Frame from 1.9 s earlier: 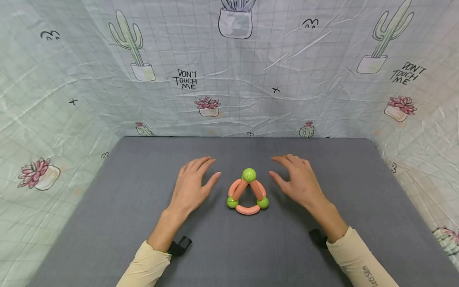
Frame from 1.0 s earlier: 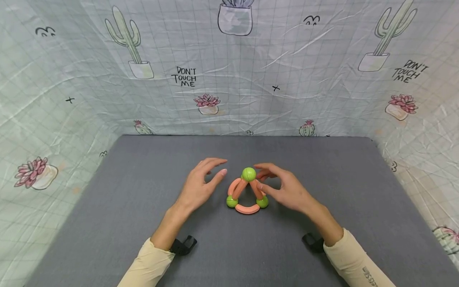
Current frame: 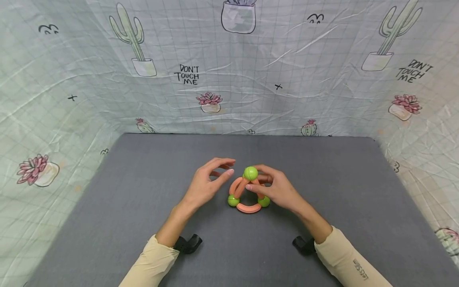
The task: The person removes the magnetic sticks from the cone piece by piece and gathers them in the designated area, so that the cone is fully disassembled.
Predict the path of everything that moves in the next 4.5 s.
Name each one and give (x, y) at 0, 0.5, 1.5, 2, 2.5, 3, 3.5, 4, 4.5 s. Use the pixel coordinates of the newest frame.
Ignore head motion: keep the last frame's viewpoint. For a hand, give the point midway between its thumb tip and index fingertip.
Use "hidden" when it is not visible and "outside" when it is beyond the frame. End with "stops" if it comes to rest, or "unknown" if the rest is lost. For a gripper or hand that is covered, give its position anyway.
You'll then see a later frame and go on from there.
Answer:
green magnetic ball: (250, 173) (250, 173) (249, 173) (250, 173) (249, 173) (248, 172) (246, 172) (235, 167) (223, 162)
left hand: (233, 167) (240, 170) (249, 173) (251, 174) (252, 175) (250, 174) (247, 172) (236, 168) (223, 163)

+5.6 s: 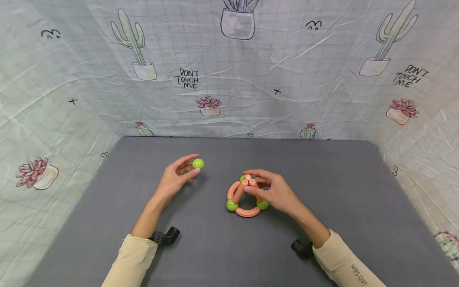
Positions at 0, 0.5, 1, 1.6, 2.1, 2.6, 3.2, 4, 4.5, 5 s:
green magnetic ball: (198, 164) (190, 163) (181, 163) (177, 164) stops
left hand: (198, 163) (189, 163) (180, 163) (175, 164) (174, 166) (174, 165) (184, 162) (221, 176) (236, 187) (240, 188)

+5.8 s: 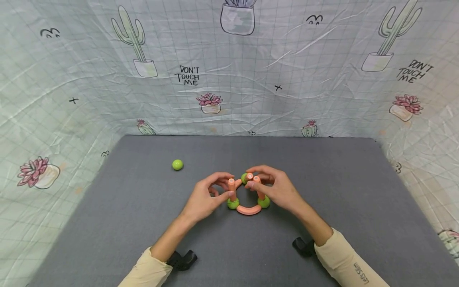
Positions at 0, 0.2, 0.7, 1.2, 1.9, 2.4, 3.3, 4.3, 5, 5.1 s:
straight pink magnetic stick: (232, 190) (230, 190) (222, 191) (216, 192) (214, 197) (215, 201) (223, 202) stops
left hand: (232, 186) (230, 186) (222, 187) (216, 192) (213, 199) (213, 201) (231, 182) (247, 173) stops

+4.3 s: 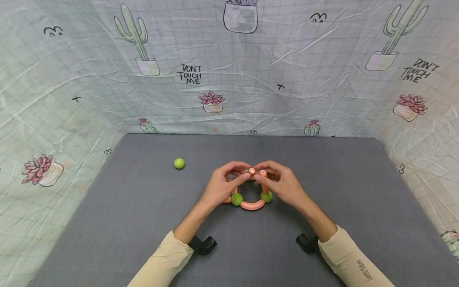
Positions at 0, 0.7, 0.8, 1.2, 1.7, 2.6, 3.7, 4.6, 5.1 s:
straight pink magnetic stick: (265, 183) (266, 182) (266, 182) (269, 182) (271, 181) (273, 183) (280, 185) (284, 191) (283, 194)
straight pink magnetic stick: (251, 171) (252, 174) (251, 175) (251, 179) (252, 184) (253, 188) (249, 186) stops
left hand: (249, 172) (251, 174) (251, 174) (251, 182) (250, 188) (252, 197) (248, 193) stops
right hand: (253, 174) (255, 176) (256, 176) (262, 176) (266, 175) (270, 178) (282, 184) (287, 192) (287, 195)

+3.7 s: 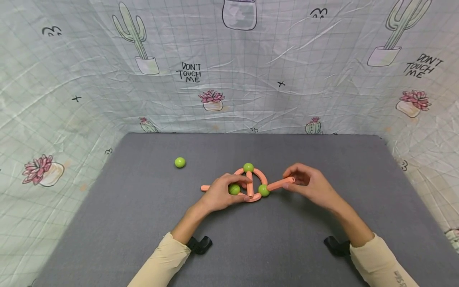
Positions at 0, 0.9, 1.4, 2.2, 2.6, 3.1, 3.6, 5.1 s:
straight pink magnetic stick: (281, 183) (285, 189) (285, 192) stops
straight pink magnetic stick: (250, 184) (250, 184) (250, 184) (250, 184) (250, 183) (250, 183) (250, 184) (242, 178)
left hand: (249, 192) (248, 191) (248, 191) (249, 192) (250, 192) (250, 193) (252, 193) (244, 179)
right hand: (283, 182) (289, 191) (288, 193) (283, 190) (274, 181) (263, 175) (254, 172) (245, 168)

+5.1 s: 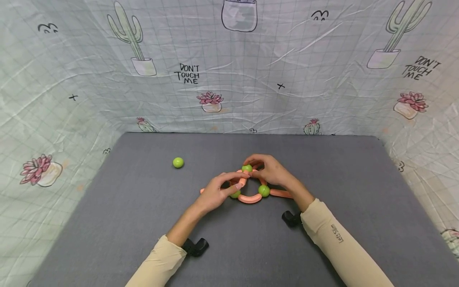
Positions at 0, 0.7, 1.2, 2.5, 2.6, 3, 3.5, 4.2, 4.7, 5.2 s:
straight pink magnetic stick: (242, 181) (233, 174) (230, 170) (224, 169) (223, 168) (213, 170) (205, 172) (190, 175) (181, 175) (176, 175)
left hand: (244, 182) (234, 174) (227, 170) (220, 168) (219, 169) (210, 171) (199, 172) (183, 175) (174, 174) (170, 173)

